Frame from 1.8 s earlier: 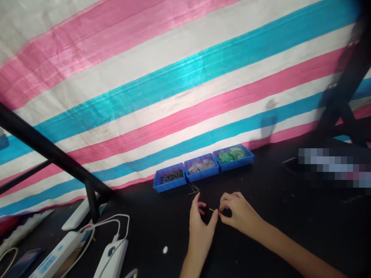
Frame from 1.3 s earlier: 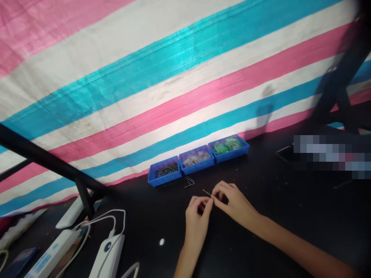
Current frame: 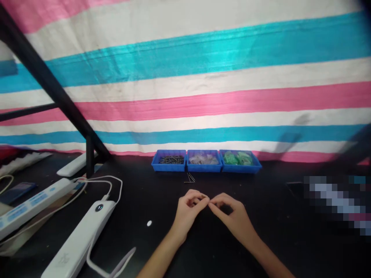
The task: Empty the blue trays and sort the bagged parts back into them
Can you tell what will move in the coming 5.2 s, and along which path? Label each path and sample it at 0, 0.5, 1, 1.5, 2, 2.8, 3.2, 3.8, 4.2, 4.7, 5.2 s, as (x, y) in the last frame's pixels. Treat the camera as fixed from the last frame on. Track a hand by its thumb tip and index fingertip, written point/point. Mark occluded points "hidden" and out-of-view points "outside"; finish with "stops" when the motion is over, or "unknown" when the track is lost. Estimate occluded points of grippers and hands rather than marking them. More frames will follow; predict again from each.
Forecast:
thin dark metal pin: (207, 200) (206, 192) hidden hidden hidden hidden hidden hidden hidden hidden hidden
thin dark metal pin: (187, 182) (187, 183) (187, 183) (188, 183) (202, 190) (213, 190) (203, 189) (201, 193) (202, 193) (205, 195) (198, 185)
left hand: (209, 200)/(208, 201) (200, 195)/(195, 186) (165, 186)/(168, 182) (177, 186)/(179, 183) (196, 194)/(197, 193) (200, 195)/(199, 193) (205, 196)/(199, 185) (202, 194)/(201, 193) (205, 197)/(204, 199) (205, 198)/(204, 199) (188, 190)/(190, 185)
right hand: (212, 206)/(210, 207) (206, 195)/(206, 193) (183, 172)/(180, 164) (196, 187)/(191, 184) (210, 193)/(210, 196) (220, 194)/(218, 196) (211, 195)/(208, 196) (206, 201)/(204, 204) (207, 204)/(206, 206) (211, 193)/(209, 197) (198, 187)/(197, 188)

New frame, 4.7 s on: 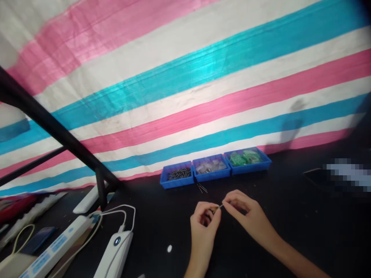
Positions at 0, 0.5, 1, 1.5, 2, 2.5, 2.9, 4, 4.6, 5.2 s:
thin dark metal pin: (220, 206) (211, 196) hidden hidden hidden hidden hidden hidden hidden hidden
thin dark metal pin: hidden hidden hidden (197, 200) (203, 203) (203, 206) (215, 213) (225, 208) (223, 207) (221, 208)
left hand: (220, 210)/(220, 210) (201, 204)/(202, 199) (184, 200)/(186, 196) (190, 199)/(191, 197) (193, 199)/(195, 198) (200, 208)/(201, 205) (210, 212)/(212, 214) (222, 211)/(225, 213) (220, 210)/(220, 210) (222, 210)/(220, 212)
right hand: (225, 203)/(225, 206) (211, 198)/(211, 199) (197, 192)/(193, 188) (203, 196)/(200, 195) (215, 207)/(215, 211) (232, 211)/(230, 214) (227, 214)/(220, 211) (230, 205)/(227, 207) (228, 208)/(228, 211) (226, 218)/(224, 220)

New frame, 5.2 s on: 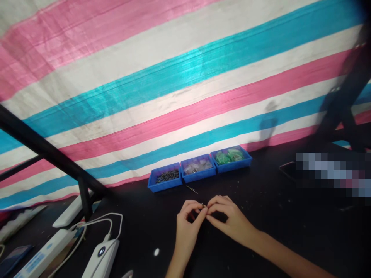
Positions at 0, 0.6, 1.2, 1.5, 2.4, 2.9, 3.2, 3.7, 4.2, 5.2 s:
thin dark metal pin: (205, 206) (204, 205) (198, 194) (174, 184) hidden hidden hidden hidden hidden hidden
thin dark metal pin: (195, 192) (195, 192) (195, 192) (195, 192) (192, 190) (208, 197) (209, 198) (209, 200) (207, 204) (207, 210)
left hand: (206, 209)/(205, 210) (200, 210)/(199, 201) (210, 223)/(208, 229) (210, 225)/(209, 229) (208, 222)/(210, 225) (201, 215)/(204, 218) (202, 215)/(206, 218) (201, 215)/(206, 216) (203, 214)/(204, 205) (209, 213)/(208, 213)
right hand: (209, 216)/(208, 218) (214, 203)/(211, 205) (200, 194)/(200, 194) (172, 179)/(173, 179) (197, 189)/(192, 190) (214, 200)/(212, 200) (217, 201)/(216, 203) (216, 204)/(214, 201) (216, 204)/(214, 206) (208, 217)/(209, 219)

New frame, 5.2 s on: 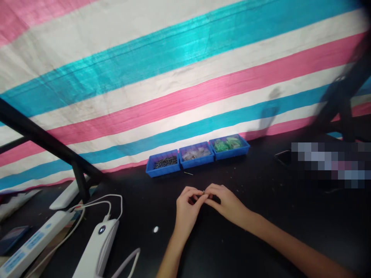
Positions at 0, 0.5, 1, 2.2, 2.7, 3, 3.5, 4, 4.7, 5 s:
thin dark metal pin: (188, 173) (188, 173) (188, 173) (205, 184) (204, 188) (205, 188) (206, 186) (204, 188) (203, 188) (198, 180)
left hand: (207, 195)/(205, 195) (205, 193)/(203, 194) (206, 198)/(204, 194) (200, 192)/(203, 204) (206, 193)/(208, 193) (205, 191)/(207, 193) (205, 194)/(206, 190) (205, 194)/(205, 193) (204, 190)/(201, 187) (197, 189)/(190, 182)
right hand: (205, 199)/(206, 201) (207, 199)/(208, 200) (207, 187)/(207, 187) (211, 187)/(210, 189) (208, 193)/(207, 196) (209, 193)/(210, 196) (208, 193)/(209, 195) (204, 200)/(203, 202) (207, 191)/(206, 191) (201, 176)/(198, 177)

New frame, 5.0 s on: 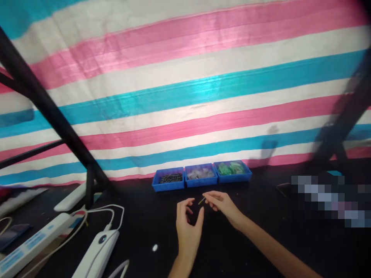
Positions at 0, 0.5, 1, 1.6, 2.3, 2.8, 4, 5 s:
blue plastic tray: (232, 172) (232, 172) (232, 172) (232, 172) (246, 194) (244, 217) (229, 207) (221, 197)
bunch of green bagged parts: (231, 169) (231, 169) (231, 169) (231, 169) (246, 192) (247, 217) (225, 208) (219, 208)
left hand: (201, 208)/(194, 201) (193, 207)/(198, 211) (210, 225)/(215, 226) (209, 222)/(213, 224) (225, 232)/(231, 231) (252, 247)/(248, 208) (231, 224)/(208, 192) (229, 222)/(204, 190)
right hand: (205, 196)/(202, 198) (195, 191)/(189, 187) (222, 216)/(215, 213) (235, 193)/(229, 181) (254, 181)/(250, 178) (246, 199)/(258, 207) (237, 223)/(228, 193) (233, 215)/(228, 192)

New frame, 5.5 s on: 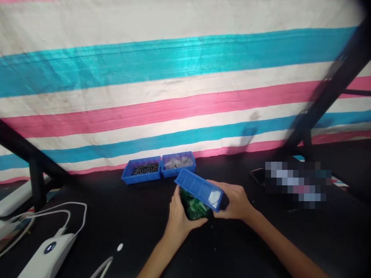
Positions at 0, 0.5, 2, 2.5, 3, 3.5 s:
blue plastic tray: (199, 190) (215, 176) (231, 172) (218, 162) (217, 161) (214, 161)
bunch of green bagged parts: (195, 205) (203, 202) (220, 214) stops
left hand: (203, 219)/(179, 183) (206, 222)/(180, 182) (201, 216)/(202, 203) (200, 215)/(202, 203) (204, 221)/(208, 208) (208, 227)/(212, 211)
right hand: (213, 211)/(207, 182) (226, 189)/(226, 170) (243, 166)/(239, 166) (231, 168)/(233, 157) (233, 165)/(231, 159) (229, 165)/(229, 158)

